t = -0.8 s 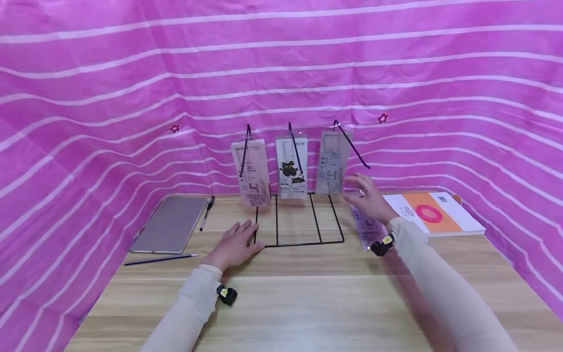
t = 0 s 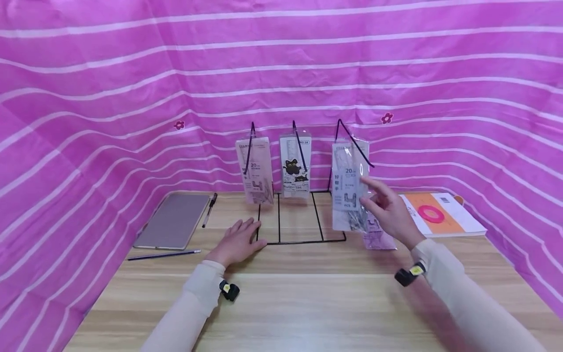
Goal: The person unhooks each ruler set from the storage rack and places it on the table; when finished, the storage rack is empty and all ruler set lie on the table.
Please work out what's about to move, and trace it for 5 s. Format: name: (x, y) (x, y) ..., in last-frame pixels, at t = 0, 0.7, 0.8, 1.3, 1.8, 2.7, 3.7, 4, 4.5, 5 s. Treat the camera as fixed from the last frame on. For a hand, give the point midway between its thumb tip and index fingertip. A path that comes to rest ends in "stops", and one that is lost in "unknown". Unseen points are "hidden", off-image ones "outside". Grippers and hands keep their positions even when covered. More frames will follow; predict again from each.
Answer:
clear 20 cm ruler set pack: (350, 187) (403, 245) (414, 261) (419, 310) (414, 303) (414, 327) stops
white black-cat ruler set pack: (296, 167) (296, 167) (296, 167) (296, 167) (296, 167) (296, 167) (294, 166) (292, 170) (305, 202) (347, 256)
right hand: (360, 189) (418, 249) (425, 261) (419, 293) (416, 295) (393, 247) (300, 185) (296, 181) (314, 203) (355, 251)

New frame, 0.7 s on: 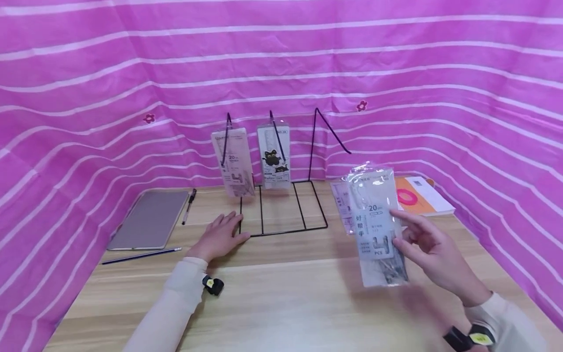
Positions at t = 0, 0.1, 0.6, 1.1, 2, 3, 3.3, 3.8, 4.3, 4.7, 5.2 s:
clear 20 cm ruler set pack: (377, 227) (388, 241) (394, 287) (390, 281) (387, 300) stops
white black-cat ruler set pack: (274, 157) (274, 157) (274, 157) (274, 157) (274, 157) (273, 157) (272, 161) (285, 192) (328, 242) (350, 275) (350, 280)
right hand: (393, 231) (400, 242) (396, 272) (394, 274) (371, 231) (281, 176) (276, 173) (294, 193) (335, 237) (349, 263) (348, 268)

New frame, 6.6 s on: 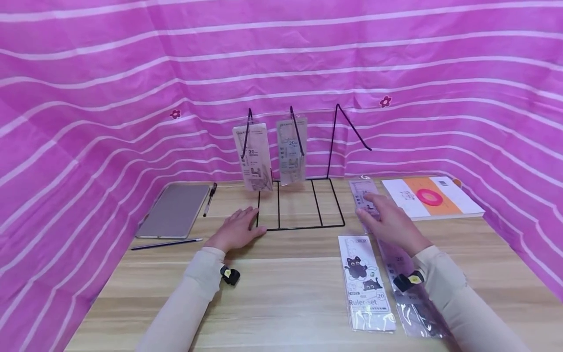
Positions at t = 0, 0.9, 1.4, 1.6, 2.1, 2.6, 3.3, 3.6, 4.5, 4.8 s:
clear 20 cm ruler set pack: (291, 152) (291, 152) (291, 152) (291, 152) (291, 152) (291, 152) (302, 152) (297, 151) (296, 178) (299, 200)
right hand: (359, 204) (335, 217) stops

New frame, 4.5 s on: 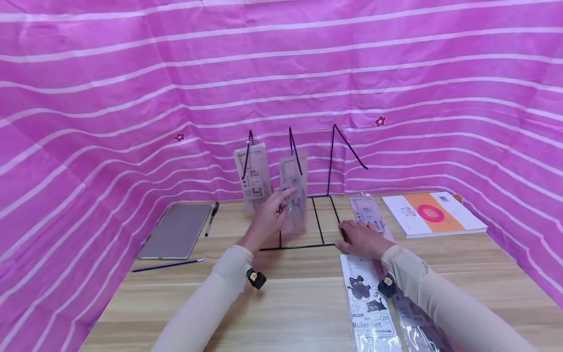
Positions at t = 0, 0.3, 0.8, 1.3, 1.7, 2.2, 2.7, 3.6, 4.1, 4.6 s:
clear 20 cm ruler set pack: (293, 195) (295, 216) (305, 249) (310, 287) (310, 300) (313, 301) stops
left hand: (289, 198) (291, 222) (298, 256) (306, 288) (306, 296) (307, 298) (304, 293) (245, 200) (249, 190) (255, 182)

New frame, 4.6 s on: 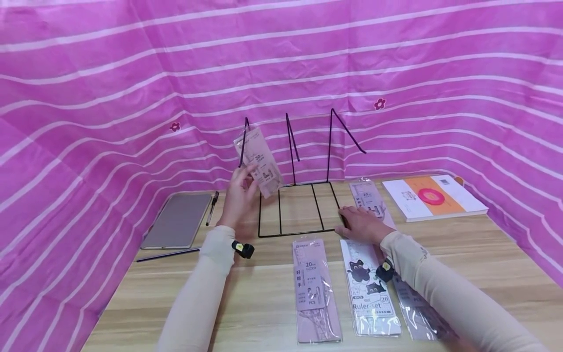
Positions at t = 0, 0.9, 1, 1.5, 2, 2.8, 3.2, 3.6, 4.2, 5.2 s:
pink 20 cm ruler set pack: (259, 163) (248, 199) (249, 204) (249, 233) (258, 276) (268, 292) stops
red and white ruler set pack: hidden (252, 160) (252, 160) (252, 160) (252, 160) (252, 160) (252, 160) (252, 160) (253, 161) (254, 182)
left hand: (253, 172) (235, 191) (235, 197) (234, 226) (249, 258) (260, 275) (258, 254) (244, 198) (248, 179) (250, 189)

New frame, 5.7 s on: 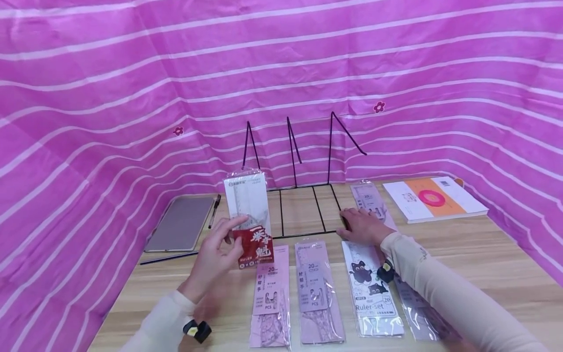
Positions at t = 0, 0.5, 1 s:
red and white ruler set pack: (250, 221) (235, 260) (231, 287)
left hand: (240, 230) (227, 259) (227, 283)

